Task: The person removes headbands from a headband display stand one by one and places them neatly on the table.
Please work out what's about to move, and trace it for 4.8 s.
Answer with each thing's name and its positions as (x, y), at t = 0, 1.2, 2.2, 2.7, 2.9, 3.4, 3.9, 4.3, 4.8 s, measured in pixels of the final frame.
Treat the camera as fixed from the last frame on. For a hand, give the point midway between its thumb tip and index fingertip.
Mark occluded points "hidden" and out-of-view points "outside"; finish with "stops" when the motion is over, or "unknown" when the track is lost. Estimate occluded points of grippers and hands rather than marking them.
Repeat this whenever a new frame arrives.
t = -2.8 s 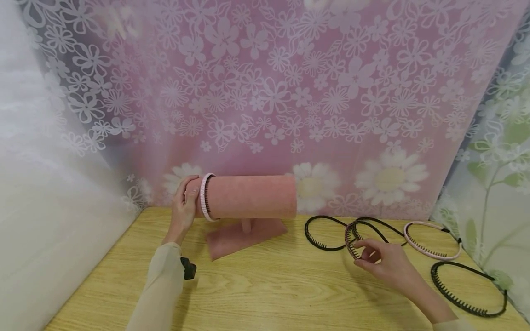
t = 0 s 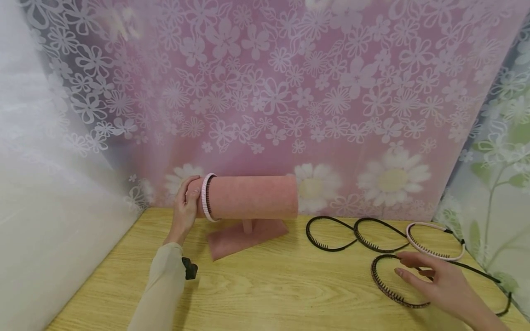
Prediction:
right hand: (400, 261) (383, 241) (362, 225) (349, 214) (343, 209) (325, 201) (308, 192) (294, 187) (274, 185)

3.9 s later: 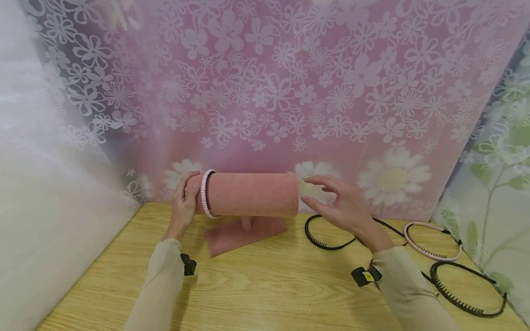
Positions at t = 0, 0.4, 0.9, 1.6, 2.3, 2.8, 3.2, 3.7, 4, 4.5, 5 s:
pale lilac toothed headband: (207, 194) (207, 194) (207, 194) (207, 194) (207, 194) (207, 194) (206, 194) (207, 194) (211, 194) (217, 196) (218, 196)
right hand: (309, 191) (295, 185) (275, 183) (248, 180) (229, 185) (219, 187) (214, 187) (212, 186) (217, 186) (218, 185) (221, 186)

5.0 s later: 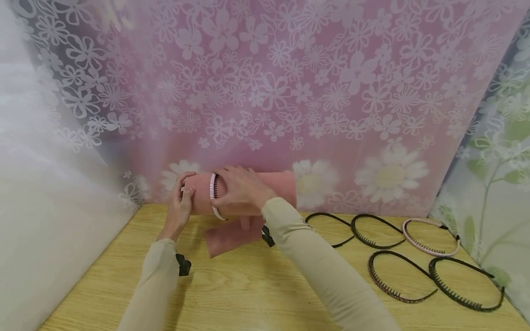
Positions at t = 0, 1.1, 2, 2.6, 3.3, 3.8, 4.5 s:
pale lilac toothed headband: (216, 196) (230, 196) (244, 196) (252, 196) (259, 196) (261, 195) (271, 196)
right hand: (219, 186) (233, 185) (247, 185) (255, 185) (261, 185) (264, 186) (273, 186)

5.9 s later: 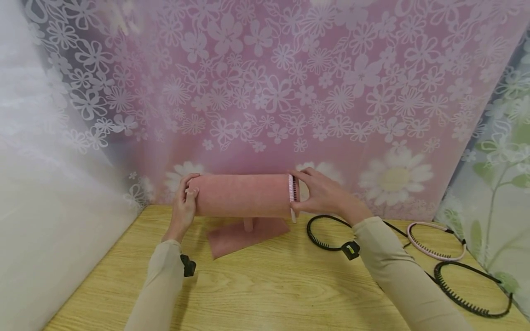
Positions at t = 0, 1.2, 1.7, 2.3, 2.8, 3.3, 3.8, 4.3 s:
pale lilac toothed headband: (293, 197) (296, 194) (297, 193) (309, 196) (321, 217) (327, 243) (332, 265) (337, 275)
right hand: (295, 187) (302, 196) (307, 200) (316, 209) (323, 231) (325, 260) (327, 282) (329, 292)

